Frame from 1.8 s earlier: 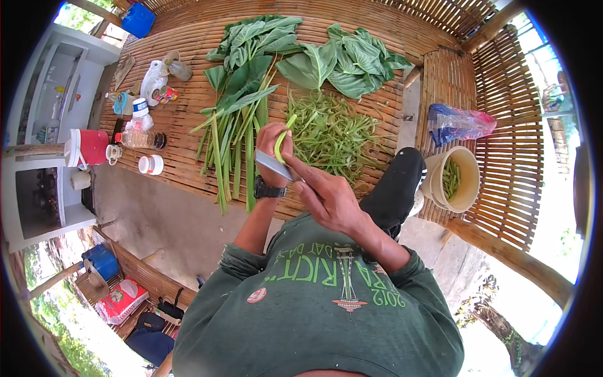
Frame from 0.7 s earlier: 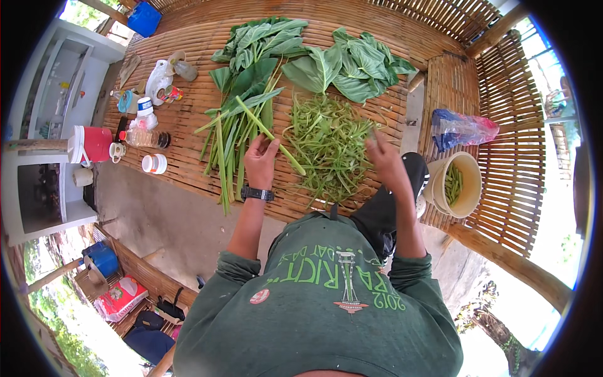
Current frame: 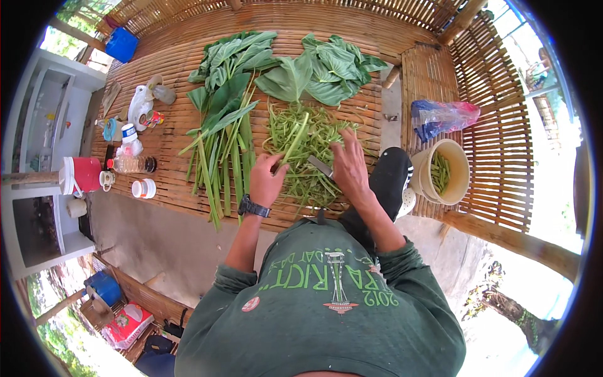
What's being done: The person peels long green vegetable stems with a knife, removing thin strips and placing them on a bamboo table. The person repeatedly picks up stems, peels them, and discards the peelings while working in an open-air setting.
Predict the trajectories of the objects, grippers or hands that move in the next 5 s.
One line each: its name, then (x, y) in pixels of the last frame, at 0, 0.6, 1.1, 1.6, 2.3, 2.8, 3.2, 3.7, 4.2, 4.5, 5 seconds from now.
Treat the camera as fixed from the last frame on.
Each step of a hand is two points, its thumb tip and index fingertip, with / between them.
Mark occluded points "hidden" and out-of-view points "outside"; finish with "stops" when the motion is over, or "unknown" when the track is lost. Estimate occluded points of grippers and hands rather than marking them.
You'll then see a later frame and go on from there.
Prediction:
pale green peeled stem: (295, 141) (306, 156) (300, 160) (277, 151) (288, 160) (293, 176) (295, 168) (321, 173) (507, 165) (475, 180) hidden
left hand: (286, 167)/(281, 156) (291, 166)/(289, 167) (287, 166)/(289, 172) (271, 155)/(275, 158) (277, 171)/(273, 169) (295, 178)/(294, 176) (295, 168)/(292, 165) (309, 175)/(315, 162) (244, 142)/(233, 136) (250, 141)/(240, 137) (243, 150)/(242, 145)
right hand: (333, 158)/(331, 143) (326, 143)/(320, 151) (334, 139)/(335, 131) (292, 204)/(290, 201) (316, 179)/(314, 167) (302, 180)/(304, 183) (306, 160)/(303, 170) (326, 165)/(322, 172) (516, 165)/(512, 166) (476, 177)/(482, 178) (326, 186)/(334, 172)

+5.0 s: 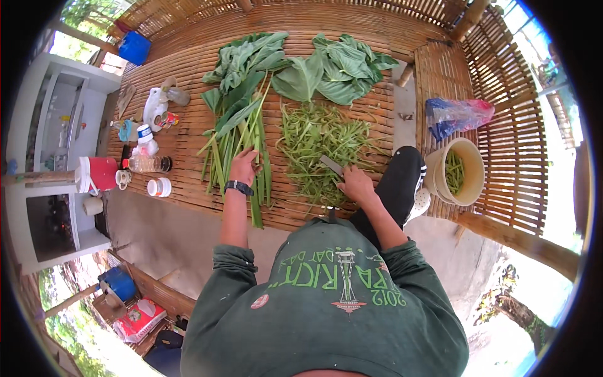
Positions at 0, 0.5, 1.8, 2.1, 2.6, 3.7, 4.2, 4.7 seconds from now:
kitchen knife with black handle: (342, 172) (342, 176) (499, 2) hidden (332, 174) (324, 156) (322, 149) (312, 155)
long green taro stem: hidden (275, 139) (276, 52) (274, 48) (285, 96) (310, 159) (309, 155) (275, 142)
left hand: (256, 150)/(255, 145) (277, 166)/(271, 162) (256, 67)/(263, 54) (250, 62)/(260, 51) (272, 114)/(275, 100) (306, 163)/(308, 156) (304, 159)/(304, 152) (251, 131)/(253, 126)
right hand: (338, 186)/(347, 172) (346, 181)/(349, 173) (496, 22)/(464, 8) (488, 12)/(476, 5) (332, 180)/(337, 181) (326, 161)/(328, 153) (317, 156)/(319, 156) (309, 162)/(313, 163)

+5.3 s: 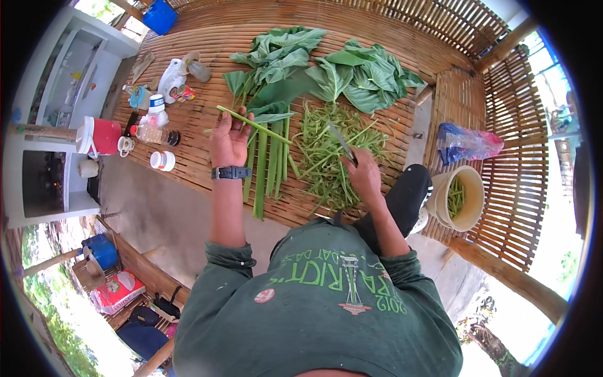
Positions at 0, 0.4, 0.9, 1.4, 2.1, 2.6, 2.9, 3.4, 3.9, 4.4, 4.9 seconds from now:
kitchen knife with black handle: (347, 149) (337, 152) (325, 159) (317, 163) (335, 152) (401, 146) (356, 148) (315, 191) (316, 182) (398, 145) (320, 183)
long green taro stem: (254, 124) (298, 132) (308, 132) (300, 127) (309, 137) (258, 128) (279, 150) (293, 149) (302, 140) stops
left hand: (226, 113)/(229, 111) (287, 125)/(286, 119) (304, 144)/(300, 130) (300, 147)/(304, 132) (303, 145)/(301, 131) (231, 130)/(229, 123) (259, 128)/(266, 124) (280, 128)/(290, 126) (295, 135)/(304, 131) (299, 155)/(310, 144) (298, 147)/(306, 139)
right hand: (342, 159)/(350, 150) (321, 158)/(322, 152) (321, 170)/(325, 139) (318, 178)/(317, 142) (345, 146)/(328, 156) (403, 139)/(396, 147) (357, 156)/(360, 140) (316, 203)/(311, 172) (318, 192)/(314, 167) (402, 142)/(385, 154) (320, 193)/(323, 161)

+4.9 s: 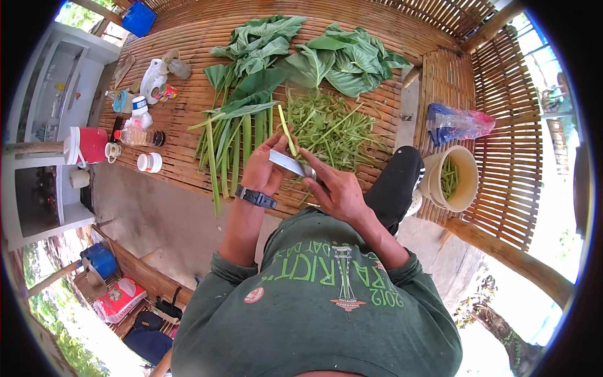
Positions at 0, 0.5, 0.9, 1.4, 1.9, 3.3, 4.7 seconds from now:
kitchen knife with black handle: (305, 171) (316, 158) (372, 128) (304, 170) (377, 122) (332, 156) (351, 169)
long green taro stem: (286, 131) (296, 132) (288, 133) (292, 131) (298, 134) (321, 166) (333, 163)
left hand: (281, 136)/(289, 127) (287, 145)/(297, 132) (283, 145)/(288, 133) (286, 141)/(292, 132) (287, 152)/(296, 138) (317, 173)/(316, 159) (322, 167)/(329, 160)
right hand: (306, 182)/(306, 148) (323, 160)/(318, 140) (362, 139)/(366, 119) (307, 181)/(302, 153) (379, 128)/(366, 128) (333, 161)/(328, 161) (353, 173)/(356, 173)

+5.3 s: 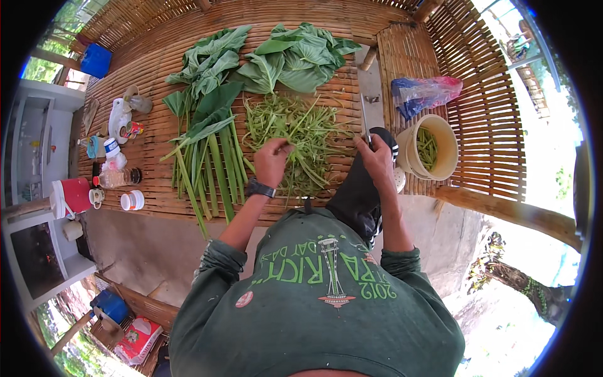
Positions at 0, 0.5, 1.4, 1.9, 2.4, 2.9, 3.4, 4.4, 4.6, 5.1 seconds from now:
kitchen knife with black handle: (368, 138) (305, 146) (303, 139) (300, 139) (296, 143) (310, 137) (326, 138) (258, 160) (258, 156) (332, 105)
long green taro stem: (290, 145) (259, 133) (290, 141) (284, 149) (282, 152) (255, 142) (188, 139) (239, 118) (236, 117) (223, 121)
left hand: (289, 147)/(288, 140) (251, 129)/(253, 126) (279, 149)/(285, 136) (279, 155)/(280, 146) (281, 156)/(280, 146) (215, 141)/(215, 134) (168, 143)/(163, 136) (243, 147)/(234, 135) (240, 146)/(235, 136) (190, 143)/(185, 136)
right hand: (354, 140)/(358, 148) (295, 157)/(293, 151) (297, 150)/(303, 149) (290, 151)/(291, 155) (290, 155)/(293, 156) (306, 148)/(311, 150) (319, 145)/(331, 122) (256, 170)/(250, 135) (258, 164)/(246, 135) (335, 107)/(325, 118)

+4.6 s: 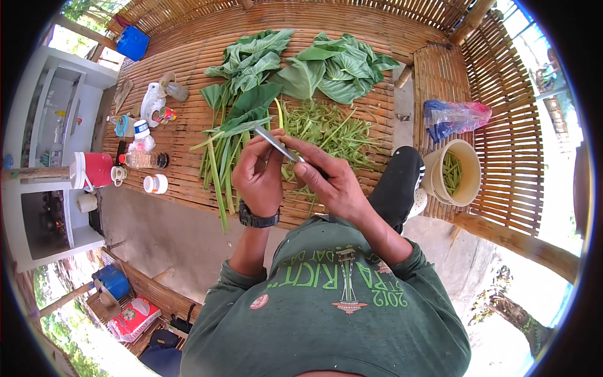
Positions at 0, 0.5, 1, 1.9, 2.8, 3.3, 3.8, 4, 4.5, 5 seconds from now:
kitchen knife with black handle: (298, 159) (370, 120) (336, 131) (287, 167) (329, 133) (379, 132) (345, 143) (318, 144) (358, 121) (437, 121)
long green taro stem: (280, 118) (266, 120) (270, 122) (292, 120) (287, 127) (254, 129) (281, 139) (277, 144) (279, 142) (265, 140)
left hand: (280, 147)/(277, 136) (230, 137)/(225, 128) (249, 137)/(239, 128) (279, 151)/(269, 139) (255, 143)/(246, 136) (213, 144)/(208, 141) (246, 143)/(237, 136) (262, 146)/(255, 135) (265, 148)/(258, 142) (252, 146)/(246, 141)
right hand: (297, 166)/(288, 137) (372, 122)/(361, 131) (341, 144)/(342, 125) (283, 178)/(282, 139) (335, 135)/(318, 134) (377, 137)/(375, 139) (334, 146)/(340, 142) (308, 150)/(311, 141) (342, 117)/(336, 119) (427, 109)/(422, 107)

